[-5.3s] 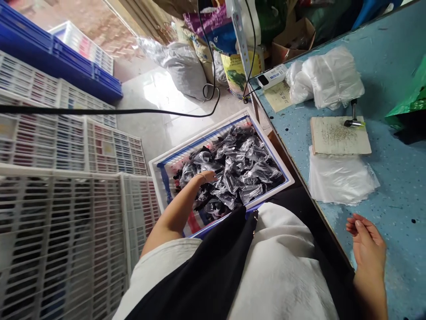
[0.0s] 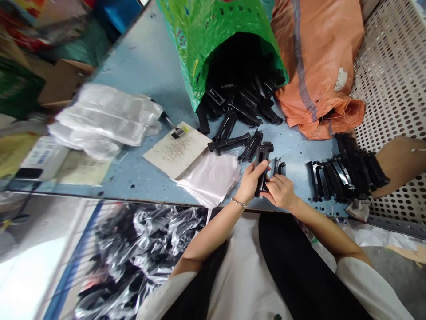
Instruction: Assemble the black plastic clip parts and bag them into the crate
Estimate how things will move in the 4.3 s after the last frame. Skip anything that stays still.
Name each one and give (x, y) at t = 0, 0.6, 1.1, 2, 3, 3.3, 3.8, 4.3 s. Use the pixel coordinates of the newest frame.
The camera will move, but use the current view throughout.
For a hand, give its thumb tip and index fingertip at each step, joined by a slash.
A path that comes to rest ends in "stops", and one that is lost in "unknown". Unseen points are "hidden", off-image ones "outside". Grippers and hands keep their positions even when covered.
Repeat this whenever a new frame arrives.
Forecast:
black plastic clip: (262, 167) (263, 186) (266, 186) (266, 186) hidden hidden hidden hidden
black plastic clip: (252, 147) (251, 149) (260, 167) (255, 184) hidden hidden hidden hidden
black plastic clip: hidden hidden hidden (263, 113) (245, 168) (250, 175) (248, 185) hidden
black plastic clip: (231, 143) (231, 143) (231, 143) (231, 143) (231, 143) (231, 143) (226, 142) (242, 173)
left hand: (266, 160)/(266, 164) (261, 180)/(261, 172) (264, 167)/(265, 160) (253, 176)/(249, 166) (246, 157)/(252, 160) (250, 164)/(259, 169) (249, 181)/(241, 169) (251, 167)/(251, 167)
right hand: (259, 195)/(266, 190) (256, 149)/(249, 151) (267, 160)/(266, 153) (262, 123)/(259, 122) (256, 174)/(259, 177) (251, 199)/(256, 194) (238, 140)/(232, 134) (258, 168)/(260, 166)

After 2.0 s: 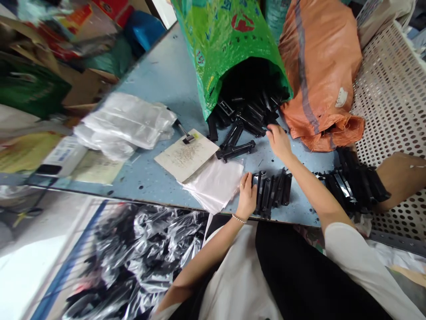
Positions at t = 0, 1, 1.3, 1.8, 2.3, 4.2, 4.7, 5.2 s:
black plastic clip: (268, 124) (250, 175) (254, 182) (251, 192) hidden hidden hidden hidden
black plastic clip: (237, 150) (237, 150) (237, 150) (233, 150) (248, 180) (236, 193) (224, 230) (257, 178)
left hand: (257, 184)/(252, 174) (252, 165)/(257, 168) (255, 172)/(263, 176) (252, 188)/(245, 175) (257, 174)/(256, 175) (241, 182)/(239, 182) (241, 204)/(248, 214) (228, 182)/(223, 185)
right hand: (267, 134)/(264, 133) (261, 181)/(263, 185) (255, 205)/(259, 201) (244, 148)/(239, 142) (263, 176)/(264, 174) unknown

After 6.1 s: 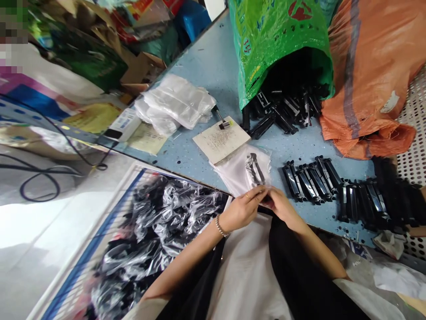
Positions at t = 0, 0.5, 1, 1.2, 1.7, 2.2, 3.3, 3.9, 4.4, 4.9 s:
black plastic clip: (256, 172) (177, 240) hidden hidden hidden hidden hidden hidden hidden hidden
black plastic clip: (291, 181) (291, 181) (281, 189) (287, 196) (276, 190) (279, 186) (263, 190) hidden hidden hidden
black plastic clip: hidden hidden (307, 183) (307, 183) (307, 183) (307, 183) (307, 183) (307, 183) (305, 179) (292, 175)
clear plastic bag: (249, 172) (183, 240) hidden hidden hidden hidden hidden hidden hidden hidden
clear plastic bag: hidden (244, 170) (244, 170) (245, 167) (245, 168) (246, 168) (248, 173) (195, 204) hidden hidden
left hand: (259, 205)/(271, 191) (180, 236)/(185, 231) (201, 216)/(192, 228) (250, 181)/(248, 183) (246, 172)/(253, 171) (253, 174)/(248, 171) (250, 199)/(262, 185) (187, 209)/(189, 207) (212, 193)/(210, 193) (258, 170)/(258, 172)
right hand: (264, 190)/(262, 189) (235, 223)/(226, 215) (277, 194)/(275, 189) (278, 211)/(278, 208) (278, 204)/(277, 194) (286, 201)/(282, 193) (267, 201)/(260, 200) (274, 196)/(270, 193) (306, 187)/(306, 183) (293, 184)/(293, 178)

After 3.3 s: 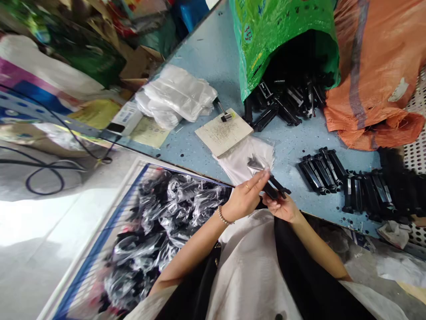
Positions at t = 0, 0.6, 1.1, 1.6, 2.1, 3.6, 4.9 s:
black plastic clip: (310, 174) (310, 174) (308, 172) (295, 168) (285, 173) hidden hidden
black plastic clip: (324, 170) (324, 170) (324, 170) (324, 170) (324, 170) (319, 166) (275, 180)
clear plastic bag: (252, 164) (198, 197) hidden hidden hidden hidden hidden
left hand: (254, 191)/(267, 175) (191, 202)/(193, 200) (215, 186)/(213, 186) (260, 163)/(260, 166) (252, 162)/(257, 161) (230, 188)/(230, 190) (252, 169)/(258, 158)
right hand: (271, 192)/(263, 192) (277, 187)/(273, 185) (309, 179)/(309, 176) (296, 177)/(296, 172) (288, 181)/(286, 176) (320, 175)/(319, 170) (281, 185)/(277, 179)

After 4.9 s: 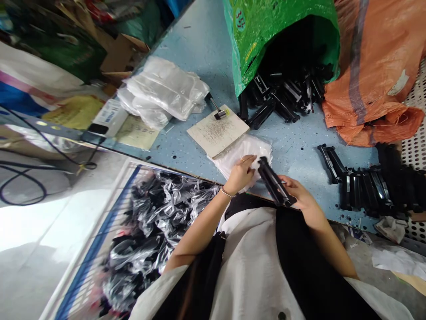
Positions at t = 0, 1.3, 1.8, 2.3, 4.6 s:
black plastic clip: (274, 182) (266, 164) hidden hidden hidden
black plastic clip: (331, 164) (331, 164) (329, 158) (318, 162) hidden
clear plastic bag: (248, 160) (257, 163) (130, 288) hidden hidden
left hand: (250, 169)/(256, 157) (271, 202)/(281, 185) (154, 255)/(143, 263) (224, 186)/(223, 191) unknown
right hand: (281, 187)/(276, 179) (271, 182)/(273, 175) (328, 165)/(326, 159) (323, 171)/(324, 165) (271, 182)/(270, 180)

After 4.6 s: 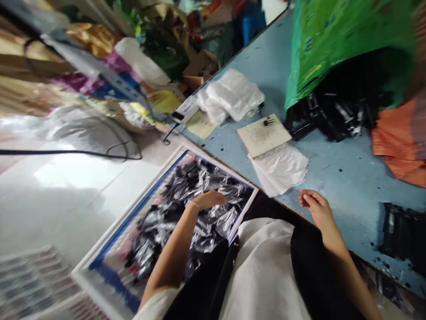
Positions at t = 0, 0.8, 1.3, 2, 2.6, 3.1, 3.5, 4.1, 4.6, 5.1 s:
black plastic clip: hidden (414, 150) (409, 170) (401, 166) (361, 175) (416, 195) stops
black plastic clip: hidden hidden hidden hidden hidden (345, 143) (383, 168) (342, 170) (351, 190) (351, 190)
black plastic clip: hidden hidden hidden hidden hidden hidden hidden hidden (362, 135) (349, 175)
right hand: (304, 195)/(301, 193) (362, 167)/(364, 155) (363, 166)/(354, 171) (369, 169)/(354, 178) (336, 176)/(334, 182) (343, 154)/(331, 165) (370, 150)/(363, 154) (333, 167)/(331, 175) (362, 144)/(351, 152) (365, 155)/(356, 158)

